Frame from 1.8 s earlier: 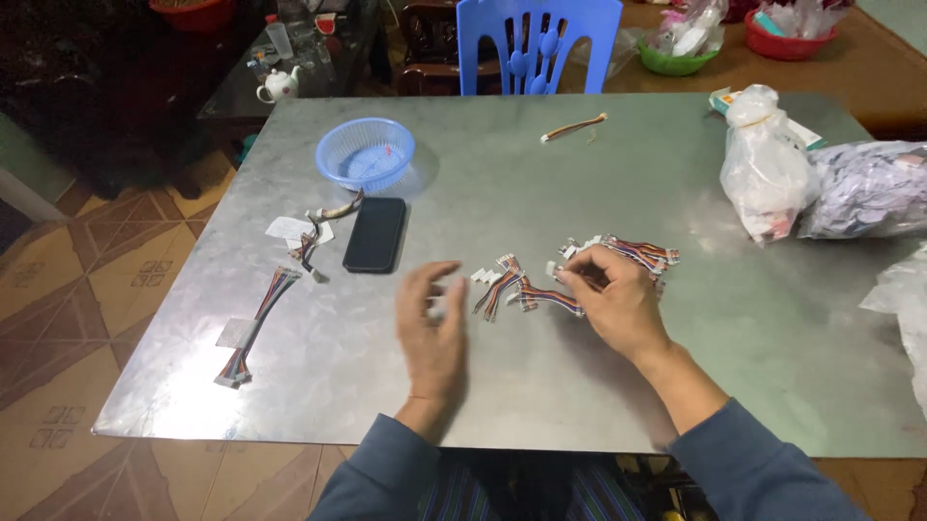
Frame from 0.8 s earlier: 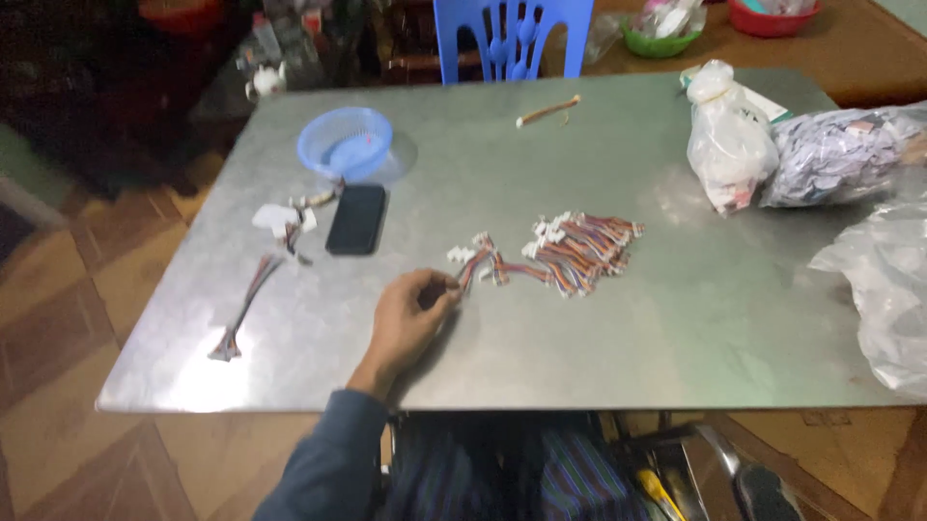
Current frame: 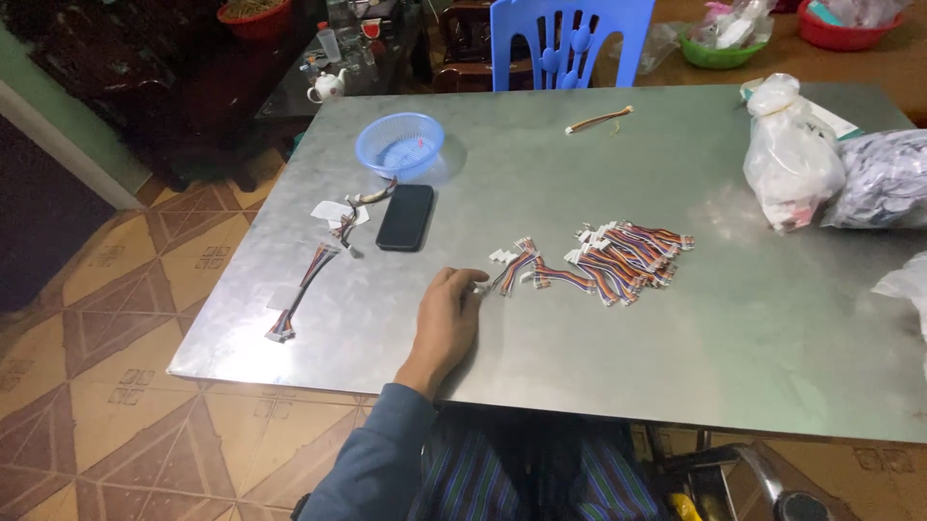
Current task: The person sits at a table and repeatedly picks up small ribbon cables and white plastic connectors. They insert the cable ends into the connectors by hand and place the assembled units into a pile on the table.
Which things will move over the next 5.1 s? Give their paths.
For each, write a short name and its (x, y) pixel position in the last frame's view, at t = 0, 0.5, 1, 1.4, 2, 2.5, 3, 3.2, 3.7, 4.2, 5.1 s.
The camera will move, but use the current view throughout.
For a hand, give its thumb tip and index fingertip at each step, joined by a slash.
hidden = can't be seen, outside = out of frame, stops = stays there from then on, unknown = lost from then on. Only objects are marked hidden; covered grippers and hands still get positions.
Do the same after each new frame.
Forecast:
black smartphone: (406, 217) (406, 217) (406, 217) (406, 217) (417, 226) (424, 260) (424, 260) (424, 260) (424, 260) (423, 245) (411, 259)
multicolored ribbon cable: (562, 276) (566, 279) (578, 267) (550, 277) (544, 285) (542, 287) (542, 285) (554, 281) (562, 279) (568, 279) (584, 267)
left hand: (473, 298)/(486, 278) (508, 303)/(522, 288) (516, 304)/(520, 294) (509, 283)/(502, 266) (428, 256)/(391, 233) (525, 302)/(518, 295) (531, 297)/(533, 298) (515, 296)/(519, 290) (506, 301)/(510, 292) (447, 251)/(406, 237) (516, 268)/(528, 265)
right hand: (611, 461)/(585, 460) (586, 286)/(577, 281) (584, 279)/(584, 272) (545, 283)/(547, 282) (545, 282)/(543, 284) (545, 282)/(544, 284) (542, 277)/(543, 268) (553, 265)/(552, 265) (557, 264)/(557, 260) (556, 266)/(556, 264) (568, 263)/(567, 260)

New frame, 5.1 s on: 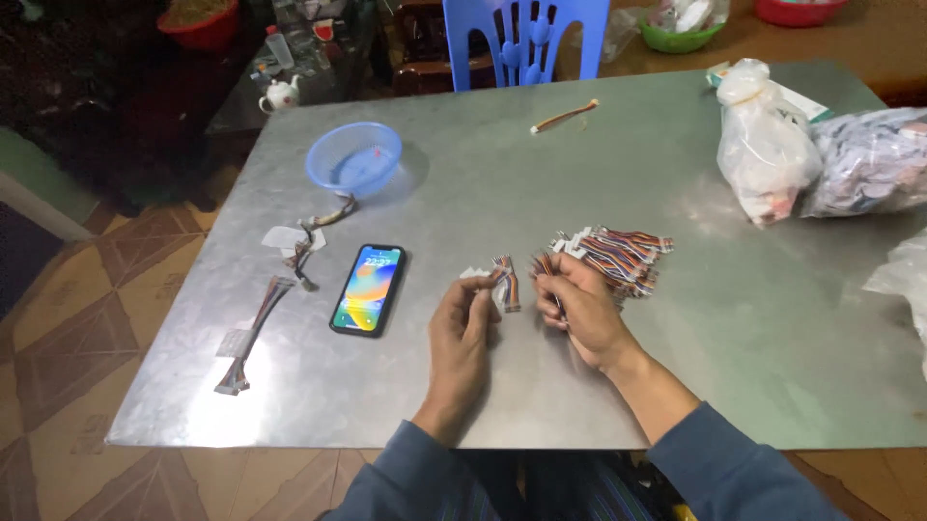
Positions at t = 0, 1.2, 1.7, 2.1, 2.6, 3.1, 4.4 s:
multicolored ribbon cable: (550, 281) (521, 285) stops
left hand: (478, 290)/(491, 283) (492, 289)/(489, 283) (502, 298)/(501, 289) (494, 295)/(492, 276) (490, 293)/(495, 273) (495, 296)/(500, 276) (501, 305)/(503, 280)
right hand: (534, 277)/(533, 273) (510, 292)/(513, 291) (516, 290)/(519, 289) (510, 293)/(514, 290) (509, 305)/(512, 295) (506, 305)/(512, 299) (515, 303)/(518, 298)

